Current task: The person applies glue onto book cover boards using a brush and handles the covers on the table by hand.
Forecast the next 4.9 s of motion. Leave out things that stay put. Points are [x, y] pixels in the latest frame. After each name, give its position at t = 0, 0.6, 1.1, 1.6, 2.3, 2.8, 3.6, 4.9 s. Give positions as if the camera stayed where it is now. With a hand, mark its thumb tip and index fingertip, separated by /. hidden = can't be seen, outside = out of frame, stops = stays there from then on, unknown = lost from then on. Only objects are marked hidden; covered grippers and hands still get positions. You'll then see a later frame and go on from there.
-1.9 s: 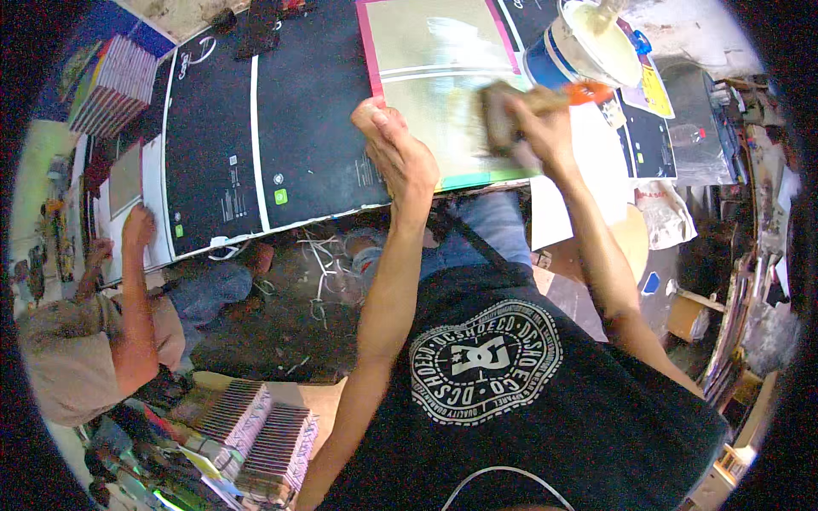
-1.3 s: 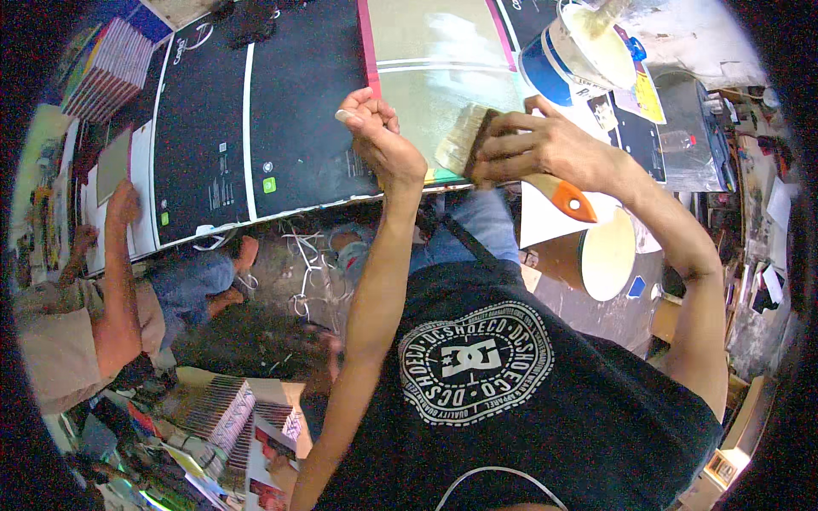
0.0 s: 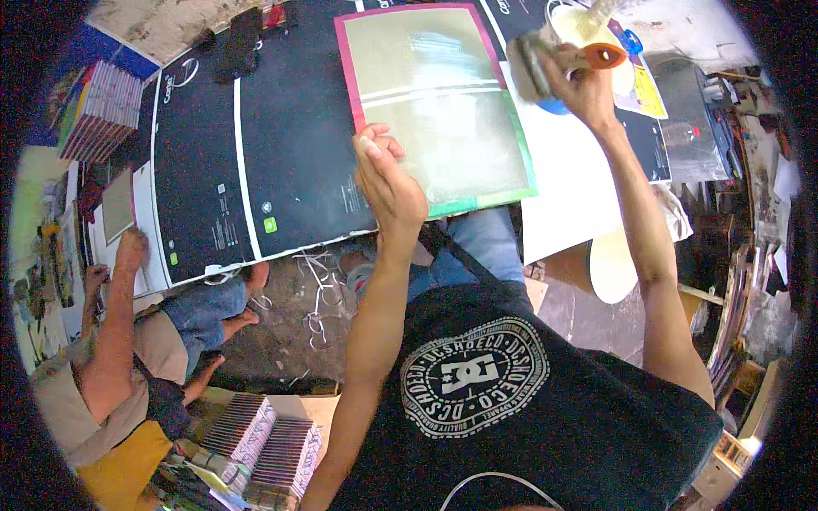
wide brush with orange-tipped handle: [560, 61] [542, 69] [506, 152] [533, 32] outside outside [483, 20] outside
left hand: [367, 141]/[389, 129] [379, 130]/[388, 131] [341, 157]/[369, 136] [352, 143]/[379, 134] [376, 130]/[388, 145] [368, 134]/[379, 147] [367, 134]/[379, 145] [359, 145]/[390, 150]
right hand: [538, 63]/[544, 53] [526, 58]/[537, 64] [509, 163]/[493, 156] [536, 16]/[547, 19] outside outside [475, 19]/[482, 12] outside

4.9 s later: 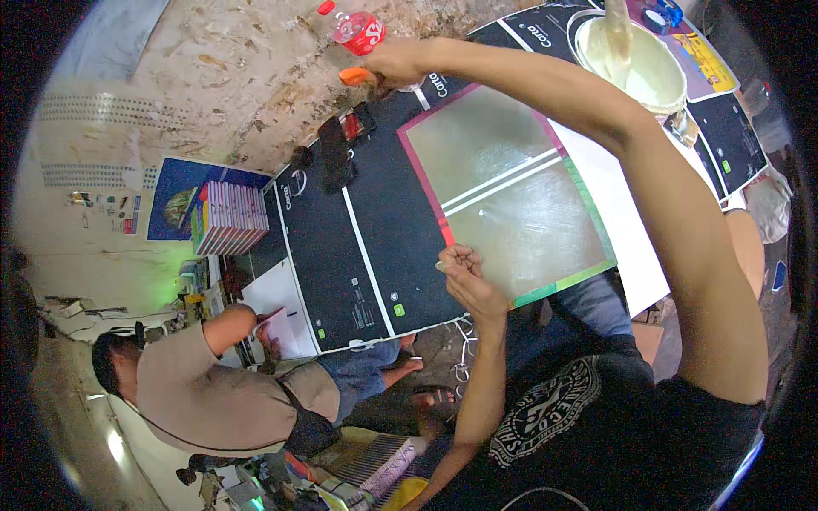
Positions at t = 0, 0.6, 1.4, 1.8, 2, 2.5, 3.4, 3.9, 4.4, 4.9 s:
wide brush with orange-tipped handle: [387, 79] [469, 81] [494, 163] [583, 123] [529, 166] [531, 207] [603, 203] [459, 62] [388, 92] [447, 224]
left hand: [438, 263]/[471, 251] [436, 259]/[468, 249] [442, 257]/[468, 247] [432, 263]/[464, 245] [434, 263]/[463, 247] [411, 289]/[445, 258] [424, 273]/[455, 252] [439, 273]/[462, 253] [448, 265]/[473, 254] [394, 96]/[412, 117]
right hand: [384, 103]/[387, 90] [450, 84]/[457, 75] [488, 154]/[511, 149] [554, 121]/[570, 118] [519, 162]/[540, 157] [539, 218]/[519, 205] [617, 211]/[604, 198] [474, 69]/[461, 64] [390, 107]/[380, 99] [471, 204]/[430, 202]

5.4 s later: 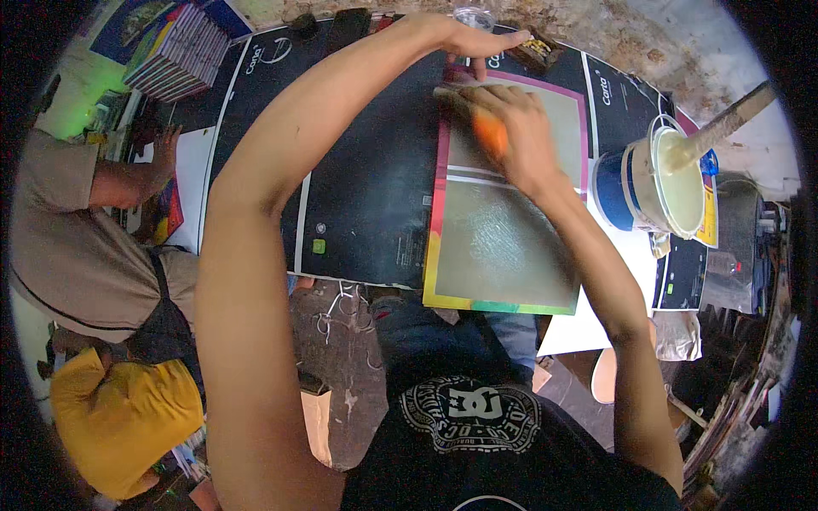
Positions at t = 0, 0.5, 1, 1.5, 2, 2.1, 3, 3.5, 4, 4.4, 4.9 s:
wide brush with orange-tipped handle: [470, 112] [434, 179] [437, 300] [440, 334] [438, 343] [497, 302] [472, 337] [412, 361] [525, 310] [648, 335] [594, 213]
left hand: [537, 48]/[501, 59] [516, 49]/[485, 63] [525, 49]/[494, 61] [518, 59]/[488, 64] [521, 71]/[493, 76] [522, 76]/[495, 81] [526, 99]/[502, 101] [521, 99]/[500, 96] [426, 300]/[428, 286] [425, 302]/[427, 287] [437, 309]/[425, 286]
right hand: [483, 138]/[465, 107] [452, 210]/[440, 186] [459, 300]/[445, 279] [451, 330]/[439, 309] [455, 331]/[434, 314] [486, 295]/[473, 271] [481, 353]/[461, 331] [424, 353]/[410, 332] [529, 306]/[548, 301] [641, 322]/[648, 326] [588, 207]/[596, 198]

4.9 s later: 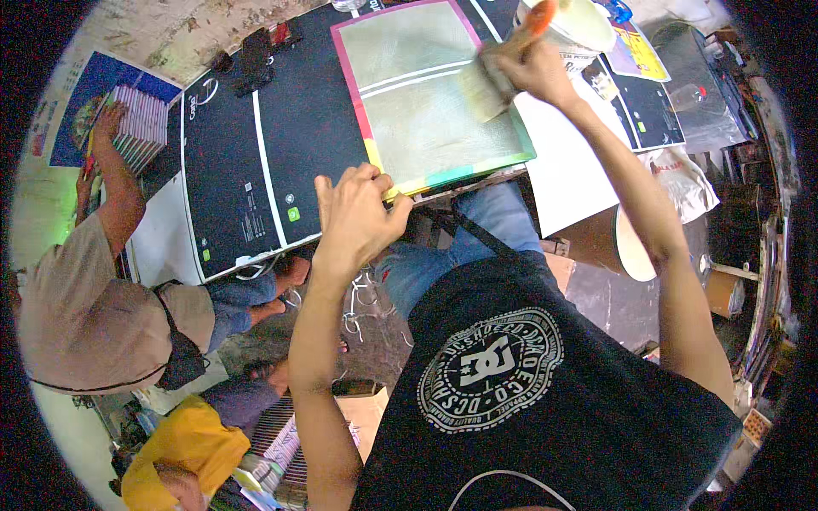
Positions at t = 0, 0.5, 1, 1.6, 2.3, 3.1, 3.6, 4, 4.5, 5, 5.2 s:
wide brush with orange-tipped handle: [502, 64] [541, 107] [447, 83] outside [389, 0] [409, 76] [517, 25] [513, 40] [596, 123] [663, 204] [673, 209]
grey book cover board with multicolored border: [426, 84] [426, 84] [426, 84] [426, 84] [426, 84] [426, 84] [426, 84] [424, 87] [409, 91] [339, 115] [265, 172]
left hand: [400, 196]/[385, 188] [395, 200]/[381, 184] [414, 181]/[381, 149] [417, 180]/[383, 148] [420, 184]/[383, 150] [420, 183]/[381, 149] [352, 97]/[339, 100] [354, 87]/[343, 99] [339, 92]/[331, 104] [280, 126]/[276, 137] [221, 182]/[220, 190]
right hand: [489, 58]/[501, 55] [535, 107]/[546, 106] [447, 89]/[458, 75] outside [390, 2]/outside [421, 77]/[406, 73] [524, 38]/[524, 26] [512, 33]/[516, 38] [580, 114]/[584, 100] [669, 195]/[669, 187] [679, 214]/[677, 211]

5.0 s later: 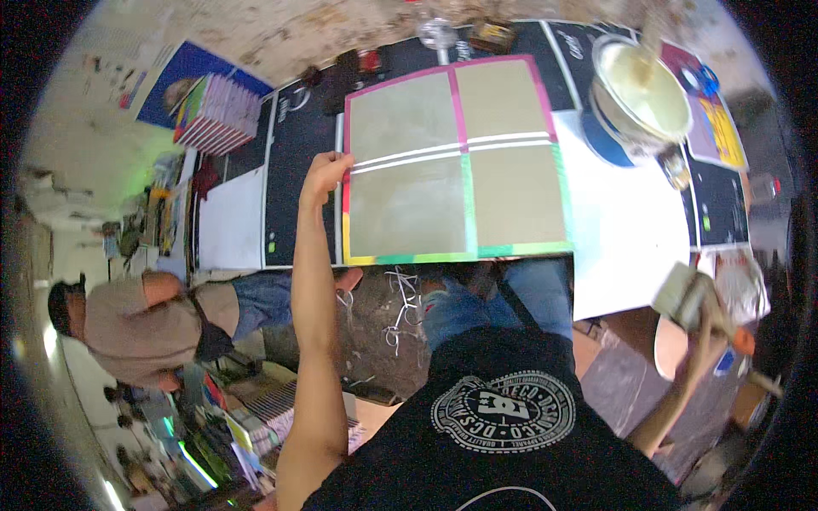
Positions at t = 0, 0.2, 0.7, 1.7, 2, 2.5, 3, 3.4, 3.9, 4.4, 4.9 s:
wide brush with orange-tipped handle: [700, 313] [713, 316] hidden [656, 64] [664, 52] [499, 9] [495, 117] [603, 142] [543, 53] [590, 111] [591, 230]
grey book cover board with multicolored border: [406, 161] [336, 194] [239, 187] stops
left hand: [352, 158]/[347, 167] [294, 191]/[293, 198] [259, 233]/[268, 235] [380, 349]/[388, 351] [395, 322]/[392, 306] [431, 178]/[451, 171] [388, 199]/[429, 177] [396, 196]/[432, 179] [407, 189]/[441, 182] [390, 202]/[425, 179] [384, 207]/[423, 181]
right hand: [708, 306]/[712, 295] [716, 324]/[717, 318] unknown

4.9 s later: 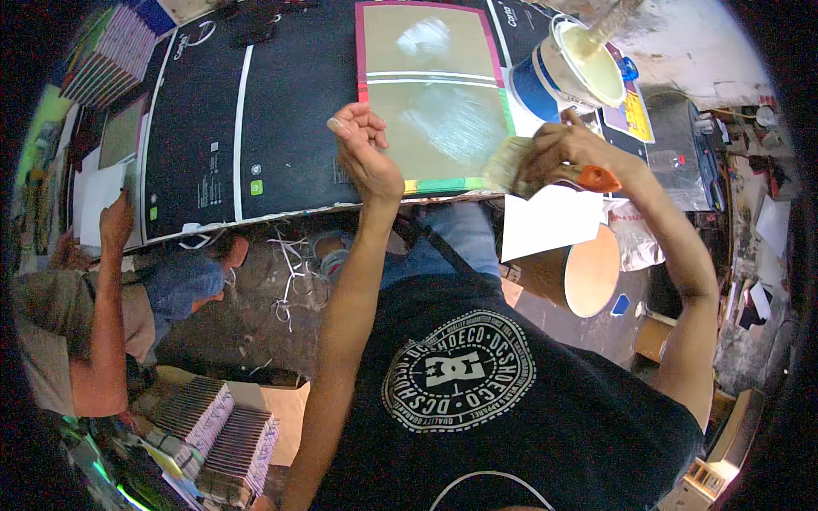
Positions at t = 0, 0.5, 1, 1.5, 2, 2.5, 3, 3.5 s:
wide brush with orange-tipped handle: [550, 169] [491, 107] [648, 174] [507, 129] [516, 104] [459, 16] [557, 70] [542, 123]
left hand: [333, 126]/[370, 106] [331, 126]/[372, 116] [336, 123]/[378, 123] [336, 120]/[380, 125] [384, 111]/[396, 126] [378, 113]/[395, 127] [335, 120]/[378, 121] [383, 126]/[401, 126]
right hand: [546, 185]/[533, 178] [461, 99]/[471, 90] [646, 158]/[650, 157] [477, 123]/[487, 116] [500, 104]/[507, 85] [444, 11]/[453, 8] [532, 57]/[540, 59] [454, 126]/[458, 112]

